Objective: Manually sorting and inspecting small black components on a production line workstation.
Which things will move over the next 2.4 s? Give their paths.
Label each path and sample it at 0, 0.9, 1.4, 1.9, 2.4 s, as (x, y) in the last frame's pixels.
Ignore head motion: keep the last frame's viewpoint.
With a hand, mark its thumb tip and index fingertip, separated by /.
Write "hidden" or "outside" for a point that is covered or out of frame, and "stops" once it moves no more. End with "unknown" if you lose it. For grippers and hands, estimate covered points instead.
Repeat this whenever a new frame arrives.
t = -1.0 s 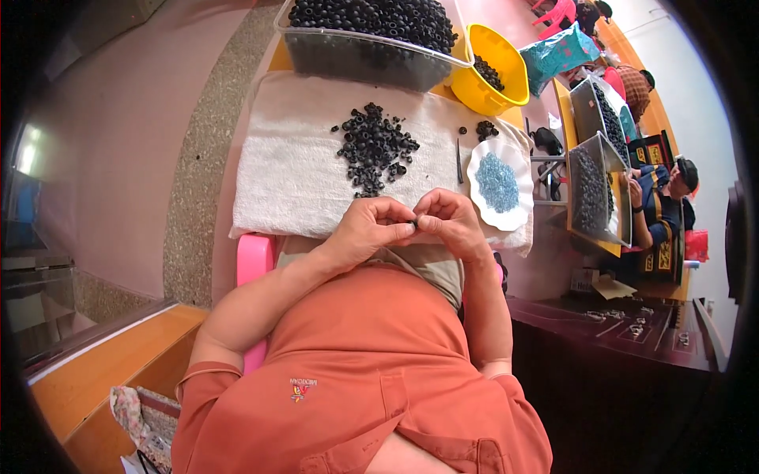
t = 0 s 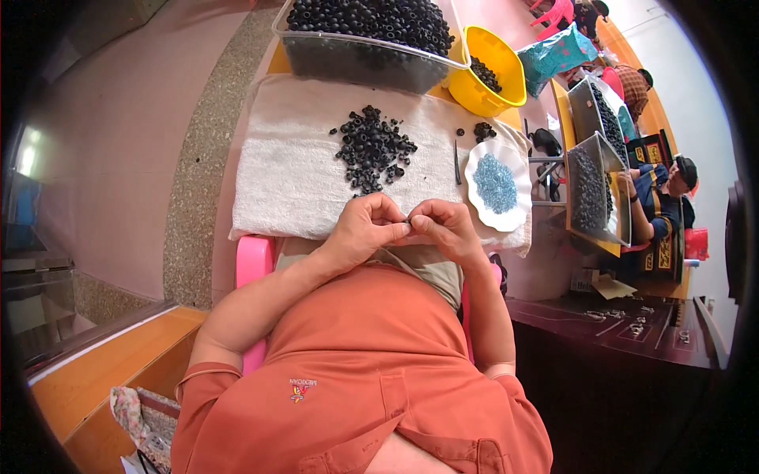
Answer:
right hand: (413, 221)/(411, 224) (404, 224)/(410, 204) (405, 222)/(409, 207) (465, 153)/(472, 138) (445, 156)/(448, 144)

